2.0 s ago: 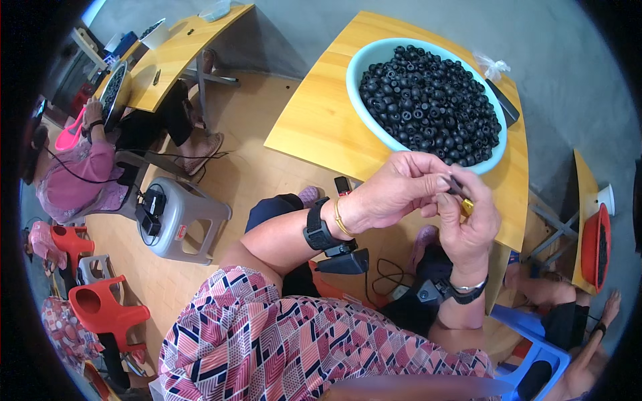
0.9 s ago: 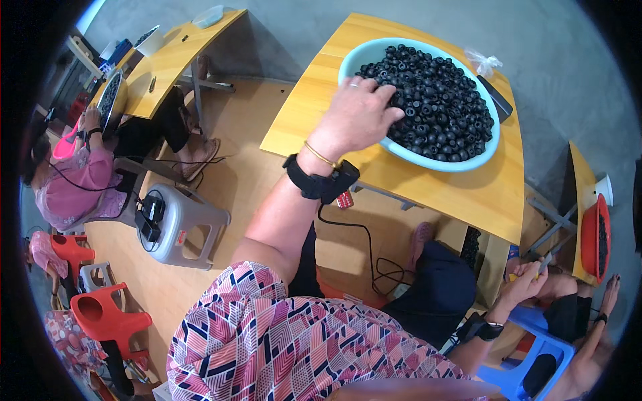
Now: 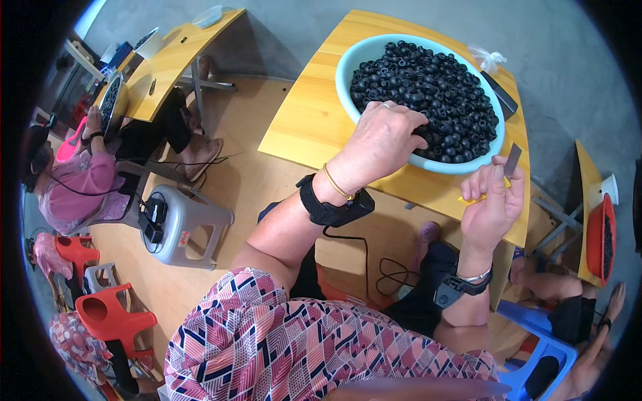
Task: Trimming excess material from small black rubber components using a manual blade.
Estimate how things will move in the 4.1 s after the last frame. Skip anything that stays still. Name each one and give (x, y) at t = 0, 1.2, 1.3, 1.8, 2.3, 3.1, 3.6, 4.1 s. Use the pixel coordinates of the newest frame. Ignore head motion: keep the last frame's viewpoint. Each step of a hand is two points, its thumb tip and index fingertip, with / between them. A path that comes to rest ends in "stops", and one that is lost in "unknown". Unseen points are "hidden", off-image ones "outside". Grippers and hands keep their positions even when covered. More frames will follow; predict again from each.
yellow-handled trimming knife: (503, 182) (459, 197) (473, 185) (472, 187) (477, 183) (479, 190) (472, 197) hidden
small black rubber component: hidden (431, 124) (429, 129) (446, 162) (453, 162) (444, 179) (448, 180) (451, 175)
left hand: (416, 138)/(420, 126) (423, 110)/(439, 118) (422, 113)/(440, 128) (440, 143)/(456, 156) (446, 165)/(459, 157) (439, 190)/(450, 177) (441, 186)/(451, 181) (441, 179)/(452, 174)
right hand: (500, 171)/(496, 159) (445, 192)/(444, 179) (458, 179)/(457, 167) (446, 179)/(454, 159) (449, 175)/(463, 163) (451, 191)/(461, 170) (446, 189)/(456, 174) (447, 189)/(459, 182)

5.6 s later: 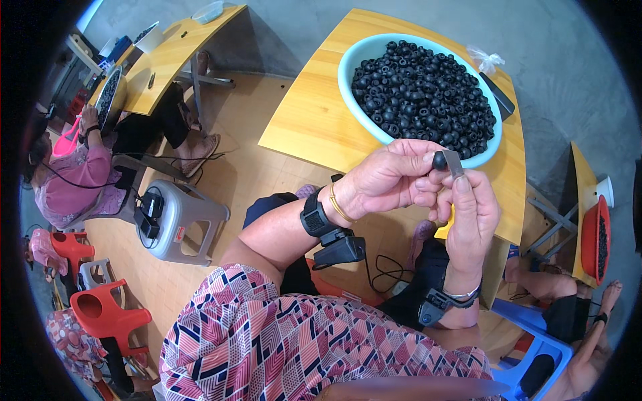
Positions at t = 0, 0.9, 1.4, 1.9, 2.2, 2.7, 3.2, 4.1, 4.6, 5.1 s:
yellow-handled trimming knife: (456, 185) (470, 188) (465, 194) (466, 193) (463, 195) (470, 195) (458, 181) stops
small black rubber component: (439, 160) (449, 169) (448, 166) (449, 167) (448, 165) (445, 162) stops
left hand: (427, 157)/(451, 161) (438, 165)/(452, 168) (436, 162)/(450, 164) (437, 166)/(452, 164) (436, 165)/(451, 162) (436, 157)/(452, 160) stops
right hand: (461, 182)/(446, 185) (444, 181)/(459, 159) (444, 179)/(452, 172) (443, 177)/(457, 164) (445, 178)/(457, 172) (447, 187)/(456, 177) (463, 178)/(444, 180) (462, 175)/(442, 182) (460, 176)/(441, 182) (455, 177)/(438, 186)

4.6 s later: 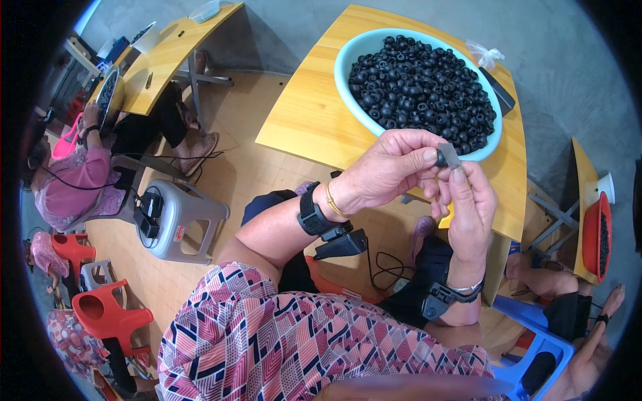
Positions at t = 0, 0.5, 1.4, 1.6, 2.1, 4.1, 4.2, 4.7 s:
yellow-handled trimming knife: (455, 177) (453, 178) (471, 193) (467, 200) (461, 202) (447, 178) (446, 178) (454, 177)
small black rubber component: (441, 158) (439, 159) (449, 170) (448, 169) (445, 162) stops
left hand: (431, 153)/(448, 155) (431, 154)/(446, 155) (436, 167)/(451, 165) (435, 168)/(449, 165) (434, 158)/(449, 160) stops
right hand: (460, 171)/(440, 178) (455, 172)/(437, 181) (446, 182)/(458, 169) (444, 181)/(455, 171) (433, 192)/(440, 180) (453, 175)/(435, 178) (452, 175)/(435, 179) (463, 171)/(442, 178)

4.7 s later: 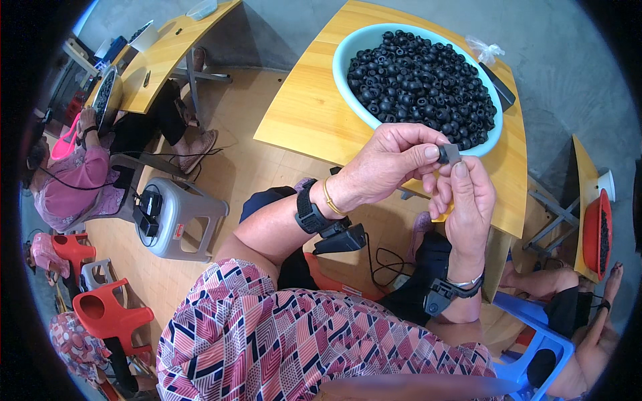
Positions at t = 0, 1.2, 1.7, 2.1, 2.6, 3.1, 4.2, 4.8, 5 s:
yellow-handled trimming knife: (454, 172) hidden (472, 191) (475, 183) (479, 184) (478, 199) (538, 214) (477, 174) (467, 178)
small black rubber component: (443, 154) (448, 164) (445, 157) (450, 165) (451, 160) (463, 181) hidden hidden hidden
left hand: (434, 150)/(448, 150) (437, 160)/(448, 165) (434, 151)/(448, 157) (438, 157)/(452, 163) (439, 161)/(450, 159) (449, 180)/(460, 176) (401, 121)/(401, 116) (433, 159)/(447, 137) (437, 168)/(452, 140)
right hand: (463, 166)/(442, 173) (447, 179)/(452, 166) (445, 183)/(457, 167) (447, 176)/(458, 158) (453, 170)/(458, 169) (458, 189)/(469, 170) (533, 202)/(536, 192) (451, 170)/(455, 151) (440, 177)/(445, 154)

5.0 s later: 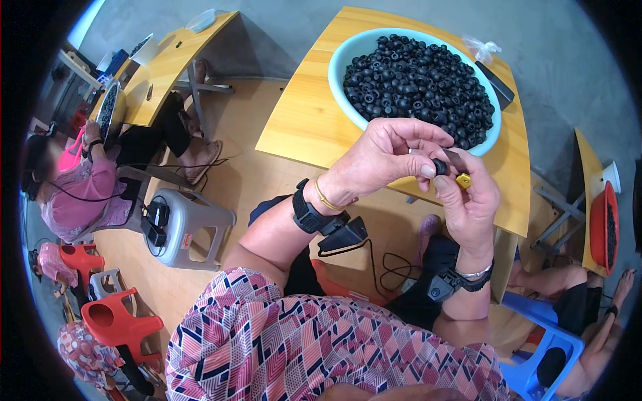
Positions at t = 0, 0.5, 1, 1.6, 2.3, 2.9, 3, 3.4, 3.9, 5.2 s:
yellow-handled trimming knife: (462, 178) (457, 176) (463, 178) (471, 180) (455, 176) (449, 175) (449, 175) (447, 175) (478, 175) (444, 193)
small black rubber component: (438, 167) (438, 166) (439, 155) (438, 152) (431, 155) (431, 154) (432, 155) (431, 156) (434, 156) (440, 163)
left hand: (433, 169)/(447, 141) (428, 166)/(439, 161) (432, 154)/(441, 151) (428, 150)/(445, 150) (425, 149)/(445, 155) (421, 149)/(443, 152) (423, 149)/(444, 151) (423, 149)/(443, 154) (420, 152)/(441, 155) (432, 161)/(446, 163)
right hand: (436, 178)/(440, 156) (435, 172)/(437, 157) (439, 167)/(447, 156) (454, 167)/(462, 156) (460, 170)/(446, 177) (453, 171)/(437, 176) (453, 171)/(437, 176) (450, 171)/(434, 178) (465, 169)/(462, 163) (439, 183)/(443, 168)

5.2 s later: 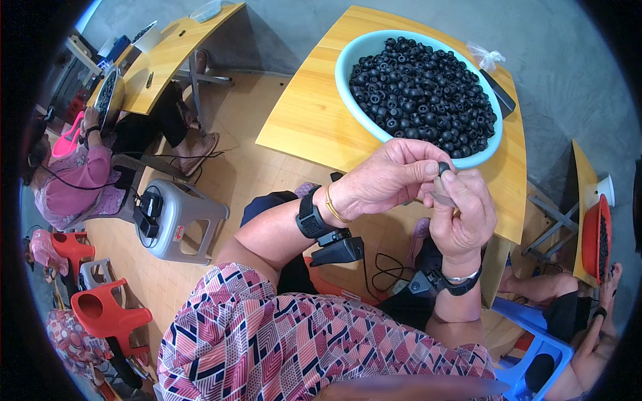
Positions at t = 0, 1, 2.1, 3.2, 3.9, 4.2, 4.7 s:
yellow-handled trimming knife: (445, 197) (467, 185) (455, 182) stops
right hand: (441, 188)/(446, 173) (474, 179)/(457, 180) (460, 176)/(444, 181) (462, 180)/(447, 185) (456, 181)/(440, 184) stops

